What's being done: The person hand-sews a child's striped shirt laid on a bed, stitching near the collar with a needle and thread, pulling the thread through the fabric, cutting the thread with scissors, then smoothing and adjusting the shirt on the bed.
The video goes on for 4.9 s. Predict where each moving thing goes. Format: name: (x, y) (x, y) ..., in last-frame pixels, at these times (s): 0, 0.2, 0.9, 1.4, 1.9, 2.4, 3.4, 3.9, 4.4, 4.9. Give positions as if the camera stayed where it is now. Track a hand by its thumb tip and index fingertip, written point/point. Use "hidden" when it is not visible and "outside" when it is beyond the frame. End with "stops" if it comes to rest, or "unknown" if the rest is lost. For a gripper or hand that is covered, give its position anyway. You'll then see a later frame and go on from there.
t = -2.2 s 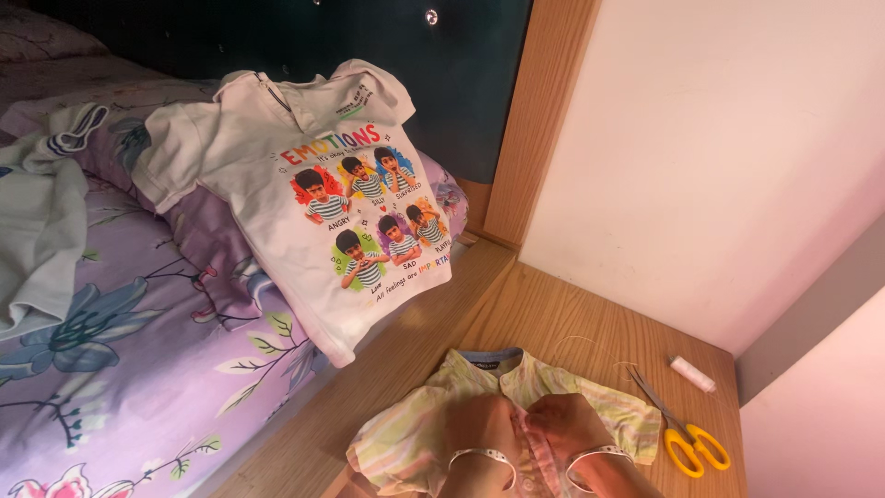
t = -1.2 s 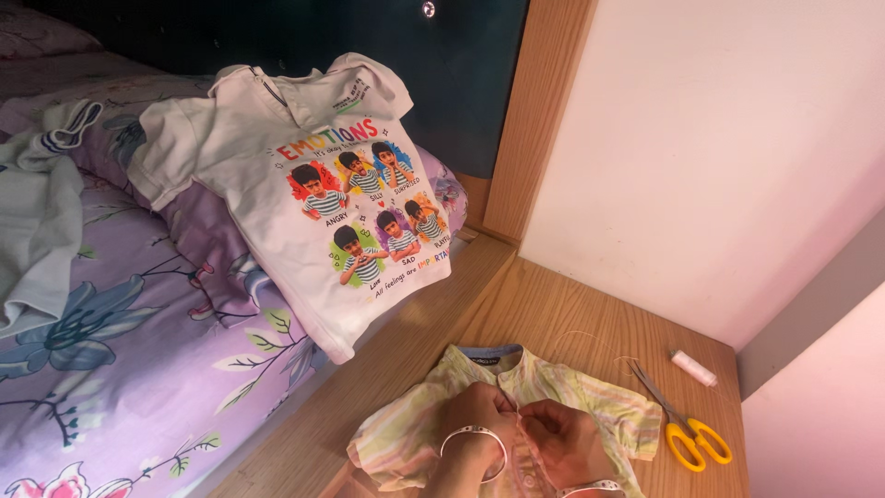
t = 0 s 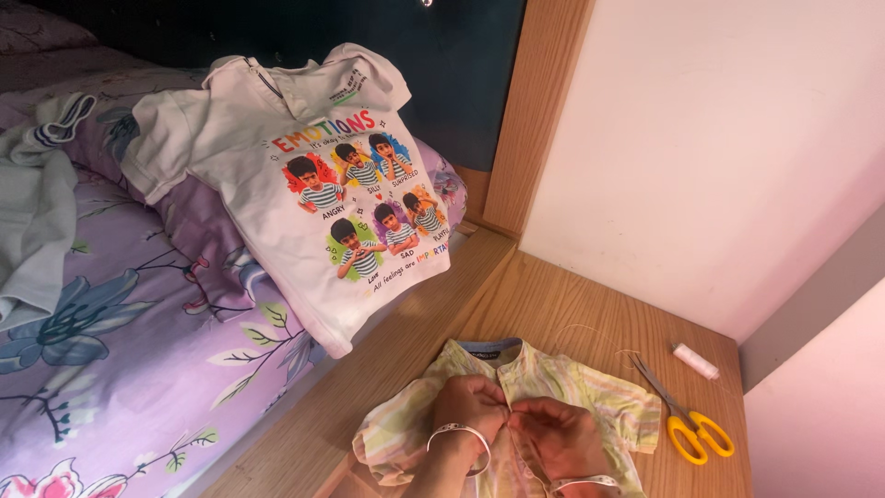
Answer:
right hand: (514, 420)/(515, 415) (519, 417)/(517, 412) (517, 418)/(517, 411) (516, 415)/(519, 414) (520, 416)/(526, 411) (523, 402)/(532, 405) (519, 406)/(517, 410) (511, 409)/(516, 412) (511, 405)/(512, 405) (517, 409)/(518, 410)

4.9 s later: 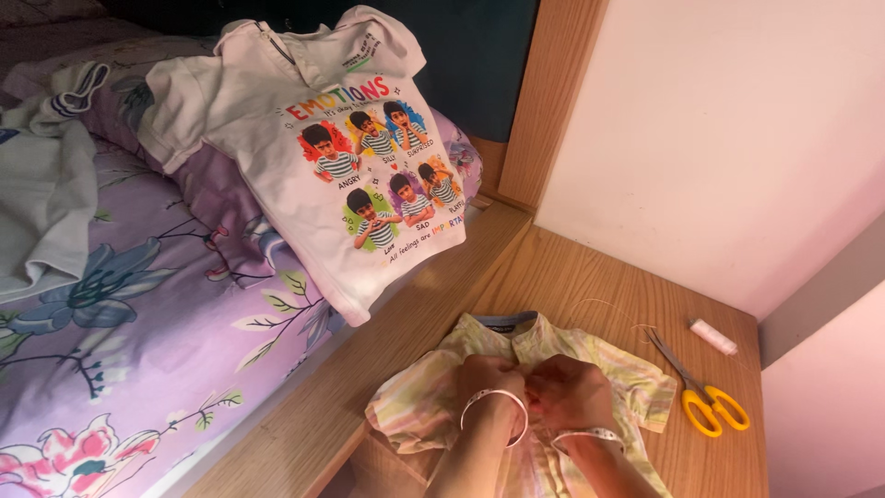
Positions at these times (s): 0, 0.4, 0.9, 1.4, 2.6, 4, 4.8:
yellow and pink striped child's shirt: (531, 421) (532, 424) (523, 423) (533, 434) (534, 433) (543, 438) (538, 401)
left hand: (525, 368)/(521, 372) (518, 362)/(525, 382) (494, 422)/(485, 369) (528, 444)/(526, 451) (534, 445)/(532, 444) (520, 411)/(521, 409) (529, 359)/(538, 373)
right hand: (529, 379)/(530, 381) (536, 374)/(535, 372) (536, 432)/(540, 420) (549, 431)/(550, 434) (551, 437)/(546, 442) (541, 429)/(546, 426) (552, 365)/(548, 367)

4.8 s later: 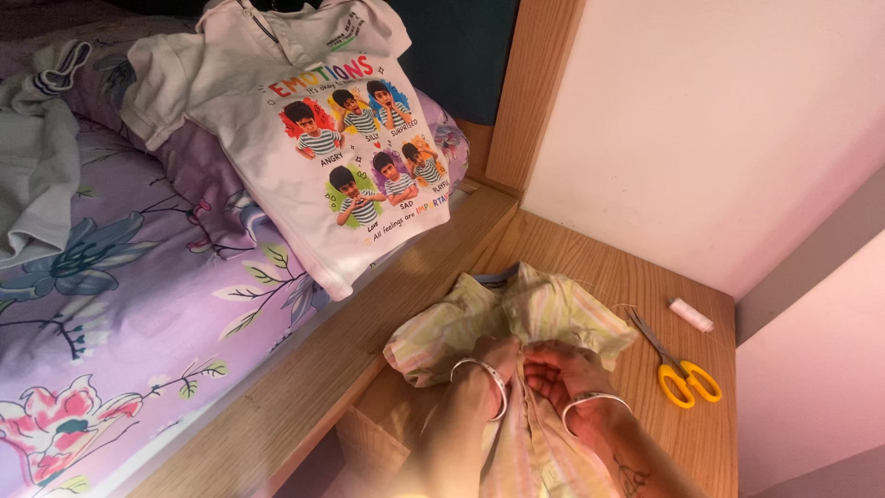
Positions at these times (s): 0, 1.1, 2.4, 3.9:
yellow and pink striped child's shirt: (523, 380) (535, 407) (539, 415) (531, 414)
left hand: (515, 341)/(524, 354) (529, 432)/(524, 434) (528, 456)/(531, 455) (530, 426)/(530, 436)
right hand: (537, 345)/(533, 347) (542, 434)/(554, 438) (554, 450)/(551, 440) (542, 440)/(539, 440)

